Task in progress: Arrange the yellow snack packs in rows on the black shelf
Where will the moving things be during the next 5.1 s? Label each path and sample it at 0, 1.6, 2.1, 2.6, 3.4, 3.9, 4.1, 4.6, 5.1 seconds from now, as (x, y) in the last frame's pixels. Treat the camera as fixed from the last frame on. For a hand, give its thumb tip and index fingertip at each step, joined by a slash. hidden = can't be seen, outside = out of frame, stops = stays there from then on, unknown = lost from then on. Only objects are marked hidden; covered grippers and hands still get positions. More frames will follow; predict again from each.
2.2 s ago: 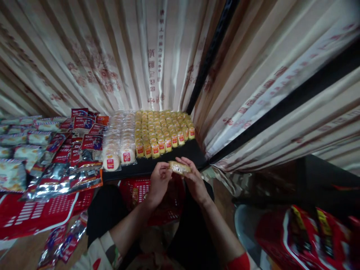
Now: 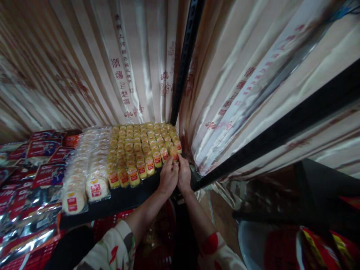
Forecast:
yellow snack pack: hidden hidden hidden hidden (173, 177) (186, 152) (186, 150) (180, 149) (179, 150)
left hand: (176, 163)/(174, 156) (137, 216)/(139, 218) (135, 220)/(138, 219) (137, 219)/(136, 223) (169, 181)/(169, 173) (183, 154)/(183, 150) (183, 153)/(183, 148) (180, 152)/(177, 144) (177, 160)/(178, 154)

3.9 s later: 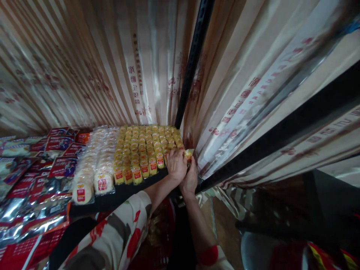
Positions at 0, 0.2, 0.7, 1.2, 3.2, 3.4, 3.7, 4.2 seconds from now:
yellow snack pack: (188, 155) (189, 153) (183, 152) stops
yellow snack pack: hidden hidden hidden hidden hidden (142, 227) (141, 217) (157, 194)
left hand: (186, 157)/(186, 153) (186, 155)/(186, 151) (182, 155)/(180, 147) (180, 162)/(181, 157) (140, 237)/(142, 234) (139, 237)/(142, 229) (138, 227)/(141, 217) (149, 205)/(150, 192)
right hand: (184, 167)/(192, 157) (183, 167)/(190, 156) (180, 169)/(184, 156) (178, 168)/(181, 156) (142, 232)/(141, 231) (147, 220)/(144, 221) (144, 212)/(145, 207) (156, 197)/(157, 188)

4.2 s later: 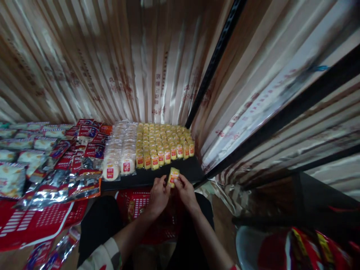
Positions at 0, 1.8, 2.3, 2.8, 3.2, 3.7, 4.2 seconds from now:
yellow snack pack: (173, 178) (180, 155) stops
yellow snack pack: hidden hidden hidden hidden (156, 202) (157, 200) (165, 194)
left hand: (168, 185)/(167, 177) (149, 210)/(148, 211) unknown
right hand: (174, 179)/(173, 173) (157, 205)/(155, 200) unknown

